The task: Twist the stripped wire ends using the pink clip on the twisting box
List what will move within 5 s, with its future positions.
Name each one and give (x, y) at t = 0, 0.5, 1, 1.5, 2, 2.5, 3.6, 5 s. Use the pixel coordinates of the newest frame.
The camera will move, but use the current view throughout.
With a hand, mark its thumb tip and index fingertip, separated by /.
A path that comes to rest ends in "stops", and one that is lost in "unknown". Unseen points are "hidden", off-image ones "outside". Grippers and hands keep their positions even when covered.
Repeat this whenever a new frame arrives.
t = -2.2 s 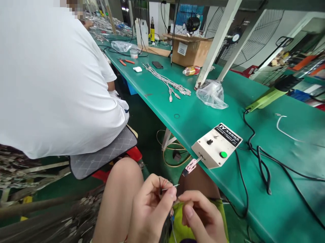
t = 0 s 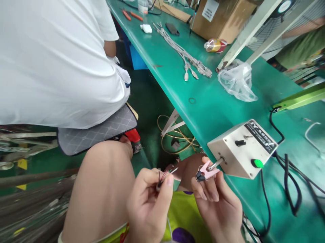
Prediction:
cable with stripped colored wire ends: (160, 184) (172, 191) (183, 192) (181, 190) (183, 190) (183, 192) (189, 209) hidden
left hand: (170, 177)/(166, 188) (178, 182)/(177, 192) (188, 187)/(192, 189) (186, 185)/(189, 189) (189, 183)/(187, 193) (191, 184)/(188, 197) (195, 205)/(192, 210) unknown
right hand: (216, 169)/(206, 162) (217, 169)/(204, 163) (215, 168)/(203, 162) (215, 168)/(201, 161) (219, 174)/(208, 172) (206, 183)/(202, 205) (199, 203)/(191, 205) (219, 168)/(204, 162)

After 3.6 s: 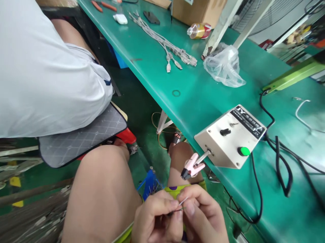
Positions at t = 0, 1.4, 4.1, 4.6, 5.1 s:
cable with stripped colored wire ends: (174, 210) hidden (174, 213) (169, 204) (164, 195)
right hand: (184, 201)/(178, 203) (205, 161)/(191, 157) (182, 193)/(179, 199) (192, 175)/(181, 157) (209, 158)/(196, 160)

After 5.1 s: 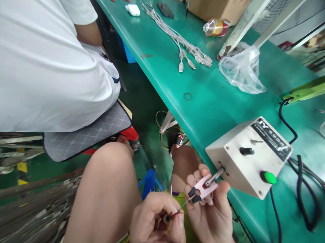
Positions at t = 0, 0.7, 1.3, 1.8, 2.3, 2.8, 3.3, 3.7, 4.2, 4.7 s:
cable with stripped colored wire ends: (169, 217) (173, 213) (173, 231) (174, 229) (168, 222) (170, 213) (172, 211) (170, 220) (177, 233) (169, 227)
left hand: (174, 205)/(174, 218) (180, 205)/(178, 213) (180, 225)/(178, 229) (179, 223)/(180, 229) (173, 213)/(173, 220) (175, 206)/(176, 213) (177, 204)/(177, 212) (176, 216)/(176, 219) (188, 238)/(184, 238) outside/(173, 238)
right hand: (225, 180)/(207, 176) (218, 186)/(192, 175) unknown

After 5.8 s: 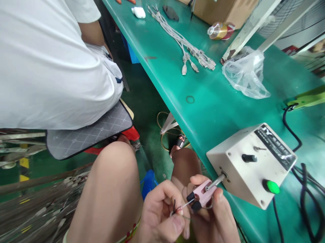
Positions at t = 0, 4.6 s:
cable with stripped colored wire ends: (174, 213) (165, 229)
left hand: (182, 221)/(176, 217) (175, 232)/(172, 233)

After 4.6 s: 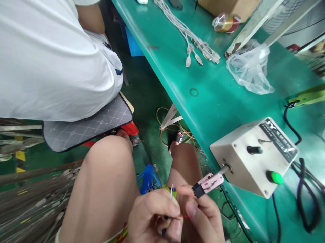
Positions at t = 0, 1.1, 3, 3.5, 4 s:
cable with stripped colored wire ends: (170, 217) (179, 206) hidden (177, 215) (177, 207)
left hand: (179, 219)/(177, 220) (183, 195)/(185, 204) unknown

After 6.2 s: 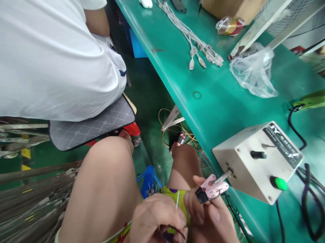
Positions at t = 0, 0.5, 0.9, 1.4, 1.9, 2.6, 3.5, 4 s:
cable with stripped colored wire ends: (170, 228) (174, 210) (177, 209) (180, 207) (177, 216) (177, 215) (180, 208) (178, 212)
left hand: (183, 233)/(181, 229) (176, 202)/(177, 208) unknown

